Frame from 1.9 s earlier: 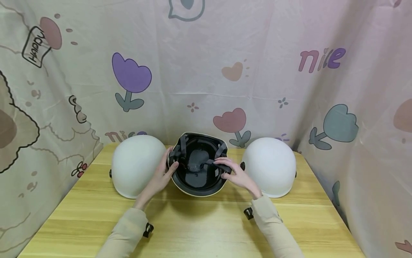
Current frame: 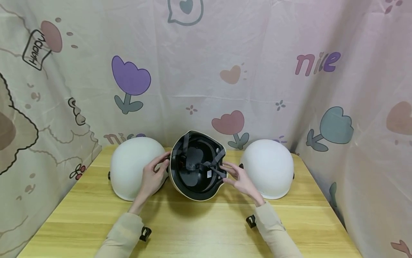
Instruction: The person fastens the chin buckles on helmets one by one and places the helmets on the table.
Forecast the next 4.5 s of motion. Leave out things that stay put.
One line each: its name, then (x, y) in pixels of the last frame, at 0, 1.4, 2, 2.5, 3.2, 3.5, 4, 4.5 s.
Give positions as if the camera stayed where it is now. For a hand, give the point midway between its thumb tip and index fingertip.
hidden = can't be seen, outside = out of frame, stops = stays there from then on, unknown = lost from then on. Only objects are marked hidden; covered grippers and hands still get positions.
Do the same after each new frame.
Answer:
cream helmet: (196, 166) (191, 170) stops
left hand: (164, 158) (165, 159) (169, 157) (171, 157) stops
right hand: (219, 172) (214, 175) (211, 179) (210, 179) (203, 166) (195, 156) (185, 151) (181, 150)

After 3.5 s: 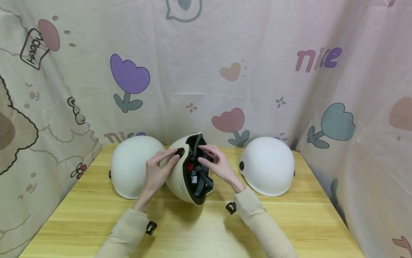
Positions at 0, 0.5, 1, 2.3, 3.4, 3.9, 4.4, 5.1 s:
cream helmet: (189, 169) (189, 169) (189, 169) (186, 169) (191, 168) (196, 169) (203, 169) (207, 171)
left hand: (173, 154) (173, 154) (173, 154) (168, 149) (166, 153) (170, 155) (173, 159) (181, 167)
right hand: (195, 154) (185, 149) (181, 148) (191, 150) (208, 146) (216, 147) (224, 147) (223, 153)

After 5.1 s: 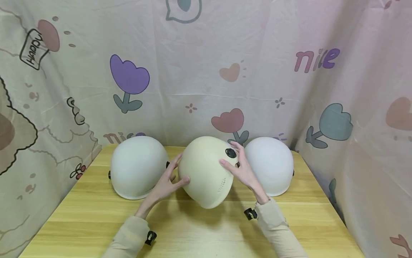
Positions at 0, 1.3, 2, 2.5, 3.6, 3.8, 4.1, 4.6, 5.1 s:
cream helmet: (207, 171) (205, 173) (202, 175) (201, 173) (198, 169) stops
right hand: (222, 153) (224, 162) (218, 172) (217, 170) (214, 168) stops

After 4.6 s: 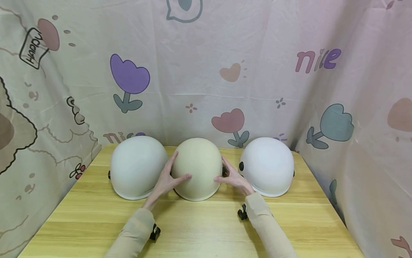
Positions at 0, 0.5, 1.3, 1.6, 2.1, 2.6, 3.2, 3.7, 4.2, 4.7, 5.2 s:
white helmet: (268, 166) (268, 166) (268, 166) (268, 166) (268, 166) (267, 171) (266, 178) (266, 178) (264, 180) (262, 179) (260, 177)
right hand: (214, 167) (215, 167) (251, 152) (269, 151) (272, 154) (272, 159) (275, 162) (275, 163) (278, 164) stops

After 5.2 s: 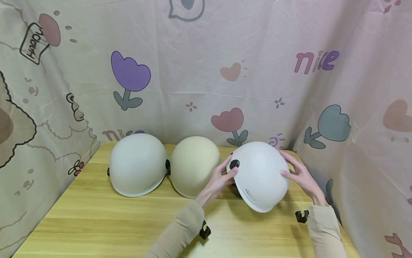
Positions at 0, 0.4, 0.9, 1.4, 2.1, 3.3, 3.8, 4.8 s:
left hand: (231, 163) (230, 159) (233, 154) (238, 151) (238, 150) (234, 172) (234, 173) (229, 164)
right hand: (279, 163) (278, 161) (274, 157) (270, 155) (269, 156) (276, 158) (280, 164) (277, 172)

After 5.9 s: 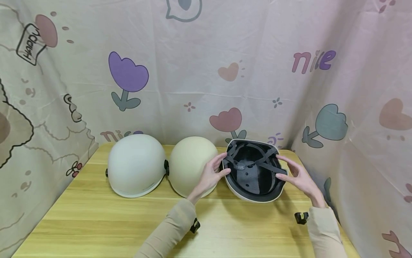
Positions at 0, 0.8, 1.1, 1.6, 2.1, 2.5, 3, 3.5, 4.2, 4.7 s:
right hand: (275, 167) (257, 156) (247, 158) (239, 163) (236, 166) (236, 166) (242, 160) (251, 153) (257, 155) (263, 162)

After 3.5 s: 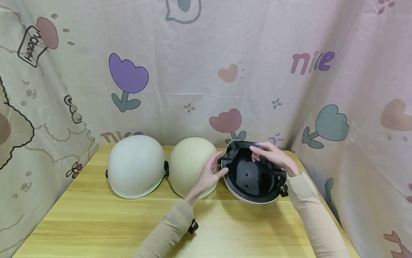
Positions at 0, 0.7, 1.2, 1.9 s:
right hand: (251, 154) (257, 156) (263, 162) (264, 161)

